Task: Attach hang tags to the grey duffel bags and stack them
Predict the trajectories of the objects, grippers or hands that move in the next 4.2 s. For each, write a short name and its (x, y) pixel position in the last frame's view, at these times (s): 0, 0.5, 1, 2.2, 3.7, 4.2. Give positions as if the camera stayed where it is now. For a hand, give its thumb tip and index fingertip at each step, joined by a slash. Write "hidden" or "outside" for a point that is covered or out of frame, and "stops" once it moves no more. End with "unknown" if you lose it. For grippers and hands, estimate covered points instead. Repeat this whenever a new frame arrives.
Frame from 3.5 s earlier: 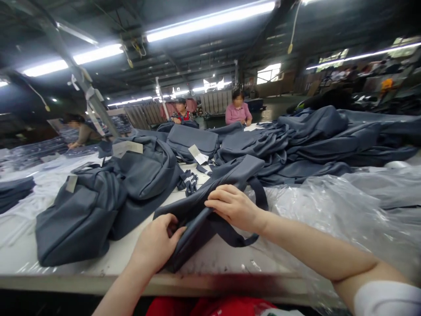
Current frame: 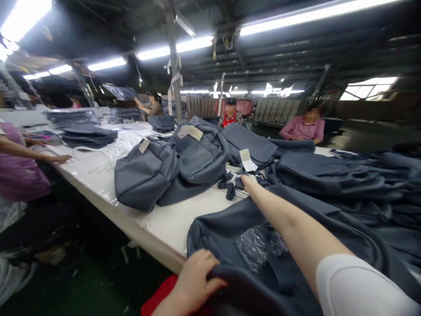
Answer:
grey duffel bag: (263, 253) (271, 226) (266, 235) (267, 237) (266, 228) (263, 229)
folded grey shoulder strap with clips: hidden (195, 242) (214, 256) (219, 261) hidden hidden
left hand: (227, 280)/(221, 269) (223, 222)/(221, 229) (210, 232)/(210, 231) (216, 253)/(213, 266) (203, 247)/(205, 250) (203, 254)/(204, 252)

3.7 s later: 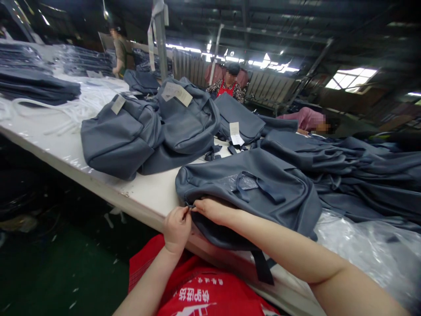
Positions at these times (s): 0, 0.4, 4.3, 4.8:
grey duffel bag: (249, 193) (246, 194) hidden (252, 221)
right hand: (193, 209)/(199, 212) (195, 211)/(198, 206) outside unknown

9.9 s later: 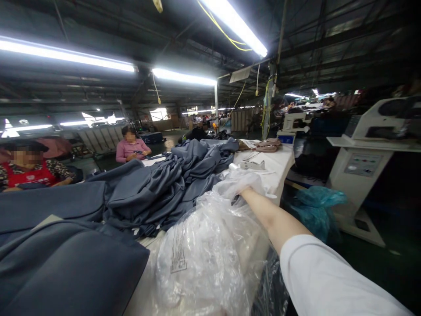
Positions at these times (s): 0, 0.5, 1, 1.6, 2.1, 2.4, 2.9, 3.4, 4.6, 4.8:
set of hang tags on a string: hidden hidden (137, 278) outside outside outside hidden outside outside outside

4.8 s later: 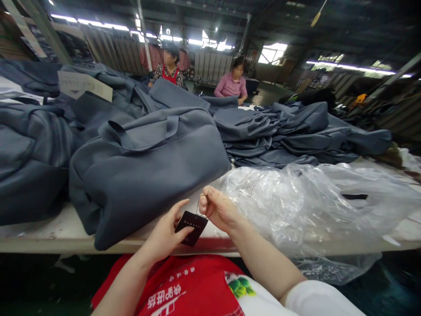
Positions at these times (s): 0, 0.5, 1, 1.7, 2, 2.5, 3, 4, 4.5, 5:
grey duffel bag: (149, 169) (149, 169) (149, 169) (149, 169) (141, 180) (151, 202) (168, 201) (198, 148) (170, 196) (159, 207)
set of hang tags on a string: (191, 228) (188, 247) (163, 244) (91, 273) (95, 268) (117, 246) (123, 264) (140, 238) (146, 228) (135, 209)
left hand: (190, 225)/(188, 202) (185, 214)/(183, 210) (165, 219)/(166, 216) (66, 246)/(87, 236) (69, 247)/(88, 237) (89, 204)/(104, 196) (140, 202)/(151, 178) (198, 129)/(192, 106) (124, 183)/(132, 169) (119, 169)/(132, 161)
right hand: (207, 191)/(206, 197) (196, 186)/(197, 191) (155, 186)/(163, 190) (119, 149)/(122, 137) (93, 135)/(102, 133) (125, 199)/(122, 204) (129, 202)/(130, 203) unknown

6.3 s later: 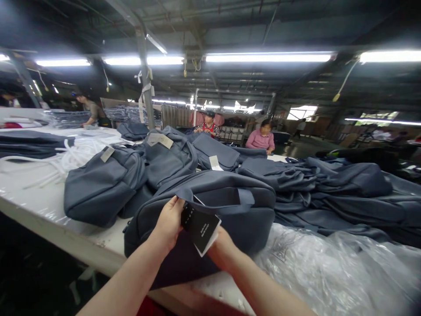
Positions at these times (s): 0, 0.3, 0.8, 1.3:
set of hang tags on a string: (201, 227) (194, 235) (188, 231) (181, 242)
left hand: (189, 194)/(190, 196) (184, 204)/(189, 203) (177, 190)/(179, 188) (151, 307)/(157, 304)
right hand: (199, 238)/(188, 224) (199, 226)/(193, 215) (207, 248)/(205, 251) (218, 197)/(212, 170)

